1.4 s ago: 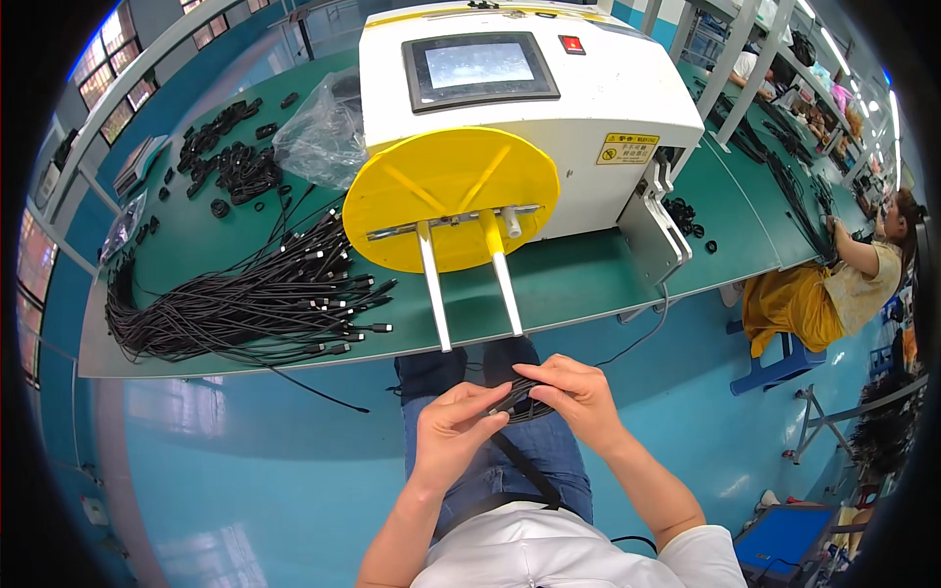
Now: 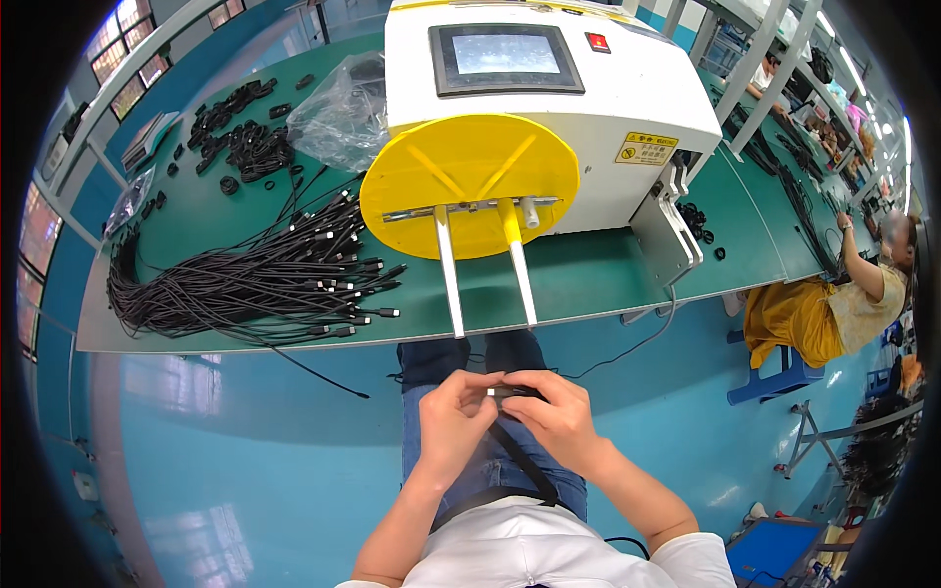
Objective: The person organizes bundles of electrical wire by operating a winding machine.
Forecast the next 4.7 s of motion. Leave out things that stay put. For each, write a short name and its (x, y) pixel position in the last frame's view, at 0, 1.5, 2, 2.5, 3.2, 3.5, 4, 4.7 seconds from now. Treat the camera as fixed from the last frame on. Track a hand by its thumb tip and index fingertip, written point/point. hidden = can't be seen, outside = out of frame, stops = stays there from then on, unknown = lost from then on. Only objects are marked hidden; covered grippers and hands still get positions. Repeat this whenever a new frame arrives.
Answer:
coiled black cable: (512, 398) (512, 400) (520, 396) (498, 404) (489, 409) (463, 397) (444, 369) (461, 368)
left hand: (491, 395)/(496, 376) (485, 395)/(483, 391) (518, 393)/(515, 351) (516, 402)/(510, 366) (523, 424)/(514, 403) (498, 397)/(493, 393) (405, 353)/(450, 338) (417, 342)/(445, 325)
right hand: (511, 411)/(504, 396) (513, 400)/(515, 386) (516, 377)/(503, 358) (504, 422)/(505, 417) (486, 392)/(472, 386) (473, 393)/(455, 371) (463, 401)/(461, 372) (486, 368)/(468, 363)

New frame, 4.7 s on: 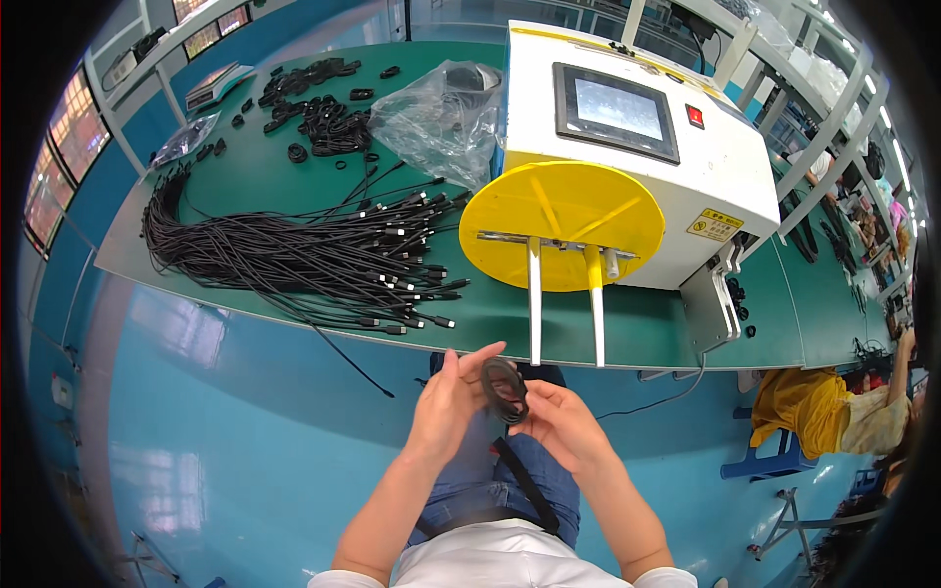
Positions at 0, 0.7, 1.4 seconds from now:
coiled black cable: (504, 390) (465, 360) (312, 133)
left hand: (473, 356)/(500, 346) (476, 368)/(464, 331) (332, 142)/(303, 134)
right hand: (530, 395)/(511, 386) (530, 380)/(505, 378) (498, 381)/(483, 372)

